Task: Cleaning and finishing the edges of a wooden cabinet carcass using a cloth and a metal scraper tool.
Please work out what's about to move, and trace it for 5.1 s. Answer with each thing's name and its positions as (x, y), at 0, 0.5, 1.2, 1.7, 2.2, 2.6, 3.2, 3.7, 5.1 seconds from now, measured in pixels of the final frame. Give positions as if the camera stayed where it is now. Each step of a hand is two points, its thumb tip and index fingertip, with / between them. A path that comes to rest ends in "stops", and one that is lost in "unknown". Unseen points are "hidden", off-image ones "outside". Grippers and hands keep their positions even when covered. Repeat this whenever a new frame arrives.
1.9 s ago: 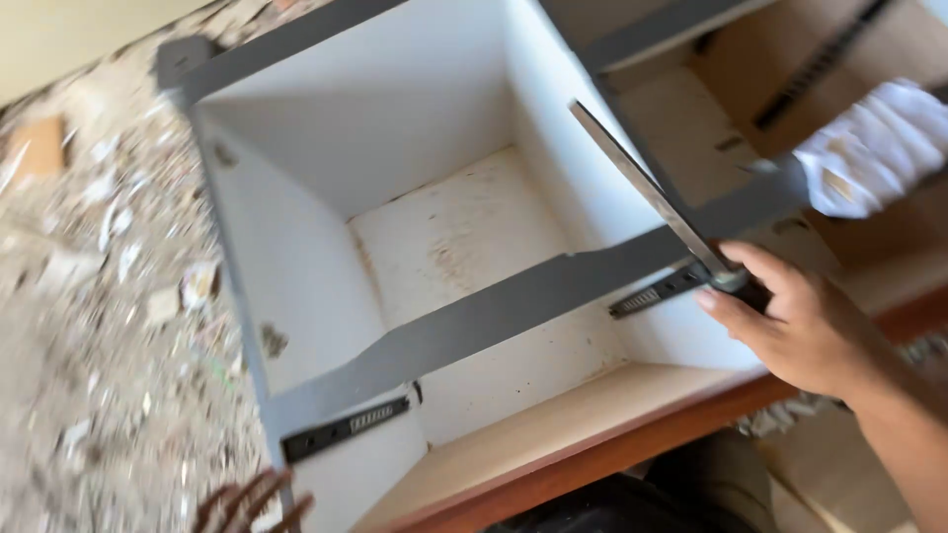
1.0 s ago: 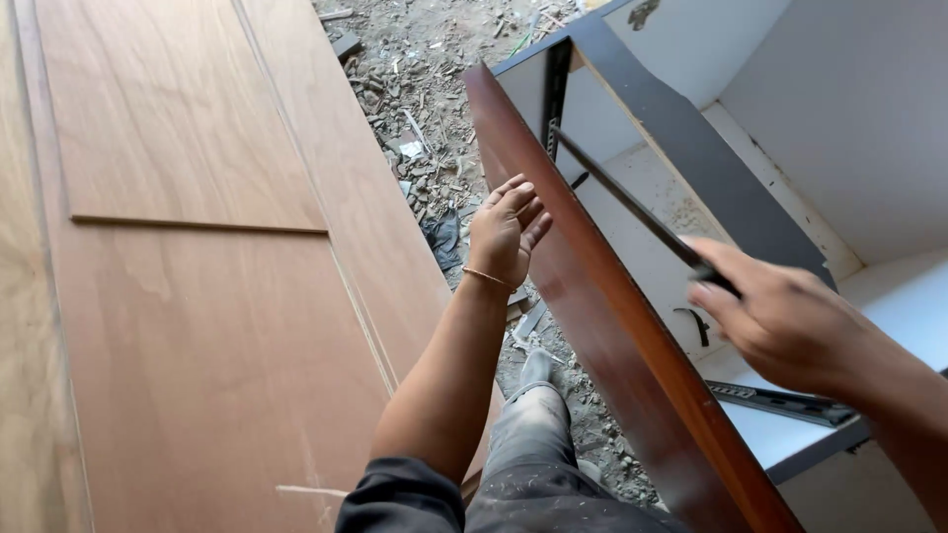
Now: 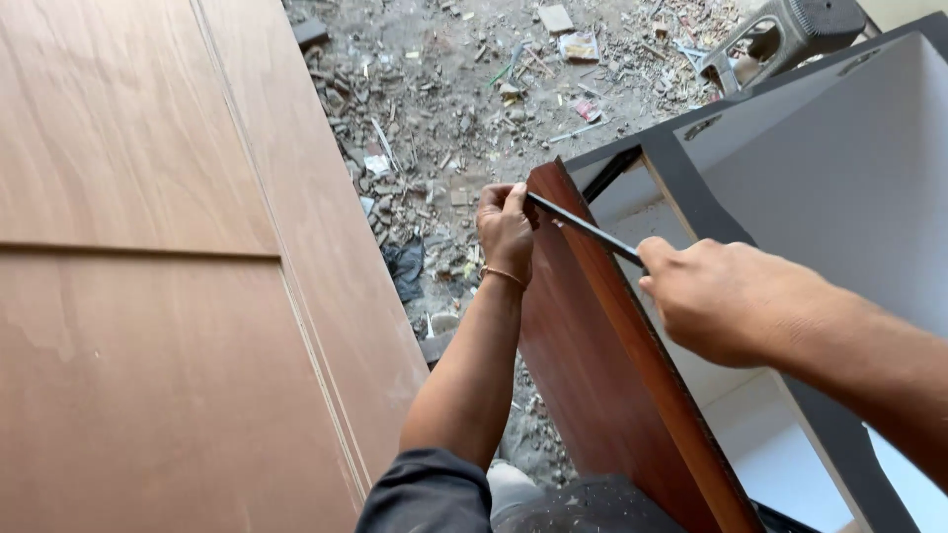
flat metal file with green-black handle: (610, 241) (604, 251) (642, 142) (601, 143) (573, 143) (563, 154) (645, 248) (600, 274) (631, 301)
left hand: (516, 183)/(518, 189) (532, 193)/(531, 203) (597, 273)/(569, 236) (613, 284)/(573, 242) (621, 277)/(568, 229) (589, 269)/(546, 235) (547, 226)/(540, 208) (536, 209)/(538, 208) (551, 241)/(553, 252)
right hand: (644, 277)/(667, 279) (643, 290)/(665, 296) (676, 118)/(663, 113) (625, 115)/(614, 121) (599, 129)/(604, 122) (581, 130)/(582, 130) (722, 285)/(691, 245) (675, 343)/(632, 293) (709, 376)/(676, 330)

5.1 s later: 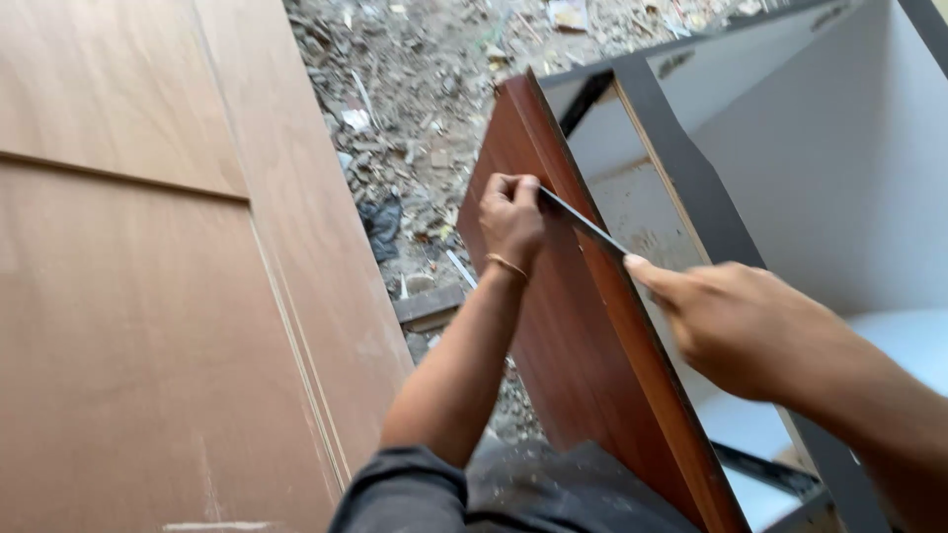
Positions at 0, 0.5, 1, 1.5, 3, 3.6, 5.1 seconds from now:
flat metal file with green-black handle: (601, 237) (607, 275) (603, 319) (614, 358) outside outside outside
left hand: (530, 181)/(531, 194) (534, 213)/(538, 222) (536, 249)/(540, 260) (546, 281)/(548, 294) (596, 463)/(594, 476) (631, 528)/outside outside
right hand: (666, 298)/(640, 260) (684, 349)/(648, 298) (691, 400)/(656, 347) (714, 462)/(673, 402) outside outside outside

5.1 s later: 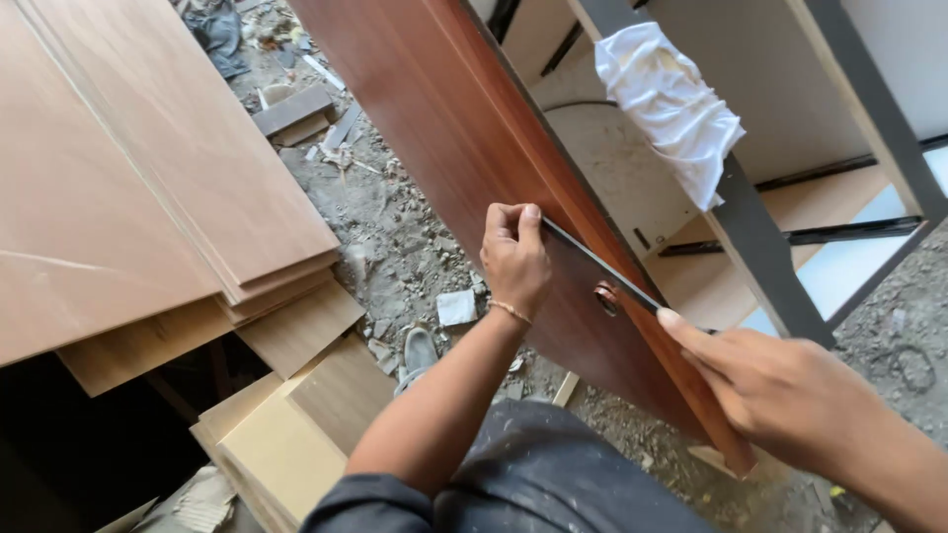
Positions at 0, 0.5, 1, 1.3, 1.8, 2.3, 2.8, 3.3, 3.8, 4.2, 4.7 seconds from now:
flat metal file with green-black handle: (625, 284) (699, 362) (690, 386) (723, 397) (724, 411) (742, 461) (691, 512) (768, 517) (779, 502) (768, 477) (752, 476)
left hand: (533, 210)/(537, 227) (587, 278)/(588, 291) (603, 319)/(605, 329) (627, 335)/(628, 346) (632, 341)/(631, 349) (663, 407)/(654, 391) (776, 487)/(829, 492) (940, 518)/(938, 507) outside outside outside
right hand: (723, 401)/(686, 323) (794, 455)/(748, 394) (803, 472)/(751, 406) (832, 482)/(783, 429) (819, 500)/(775, 438) outside/(772, 475) outside/(703, 531) outside (687, 502)/(632, 460) (687, 481)/(631, 434) (676, 479)/(629, 438)

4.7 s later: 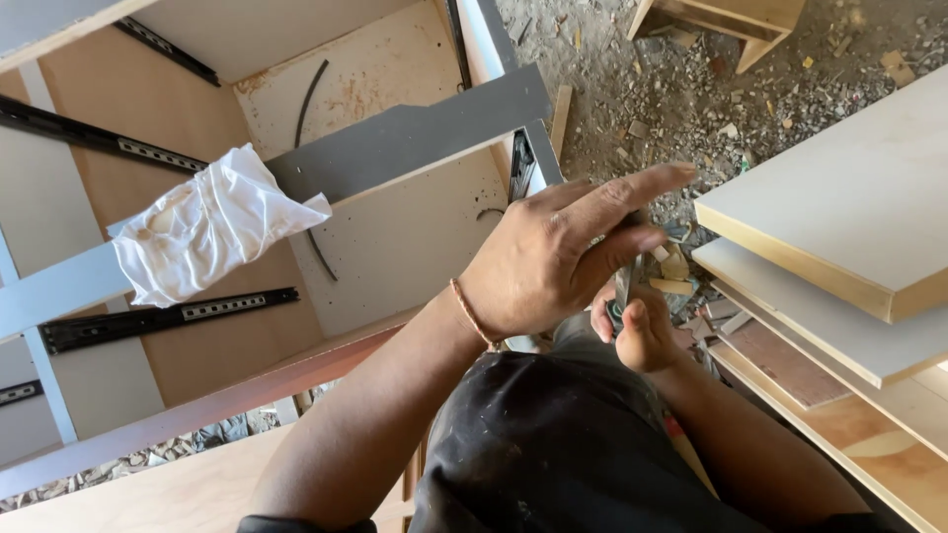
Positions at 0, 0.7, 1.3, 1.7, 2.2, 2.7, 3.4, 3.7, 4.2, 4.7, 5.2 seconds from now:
flat metal file with green-black handle: (624, 281) (610, 290) (579, 280) (577, 285) (568, 296) (591, 325) (595, 342) (627, 294) (594, 233) (563, 177) (559, 158)
left hand: (659, 250)/(677, 176) (650, 260)/(658, 234) (642, 303)/(591, 219) (606, 265)/(572, 244) (606, 273)/(572, 241) (624, 280)/(574, 257) (603, 305)/(575, 264) (594, 293)/(587, 259) (598, 297)/(599, 273) (578, 323)/(569, 290) (447, 412)/(375, 424)
right hand: (640, 315)/(602, 324) (616, 303)/(581, 308) (599, 307)/(569, 309) (596, 317)/(561, 294) (584, 306)/(576, 333) (620, 355)/(609, 376) (616, 363)/(611, 372) (643, 334)/(624, 360) unknown

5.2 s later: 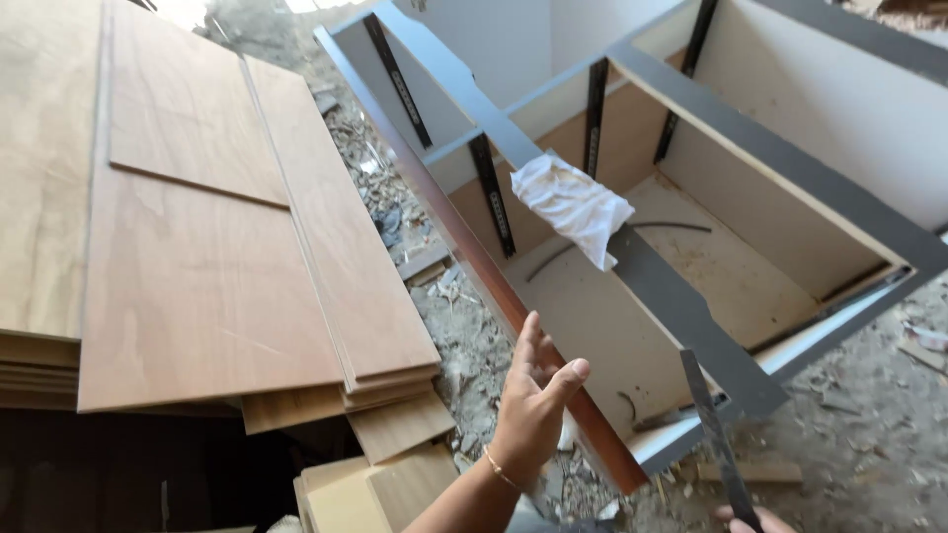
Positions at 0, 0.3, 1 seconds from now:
flat metal file with green-black handle: (723, 452) (765, 400) (725, 295)
left hand: (588, 366)/(539, 311) (546, 314)/(520, 286) (480, 151)/(472, 152)
right hand: (733, 507)/(727, 500) (766, 465)/(758, 452) (720, 340)/(730, 330)

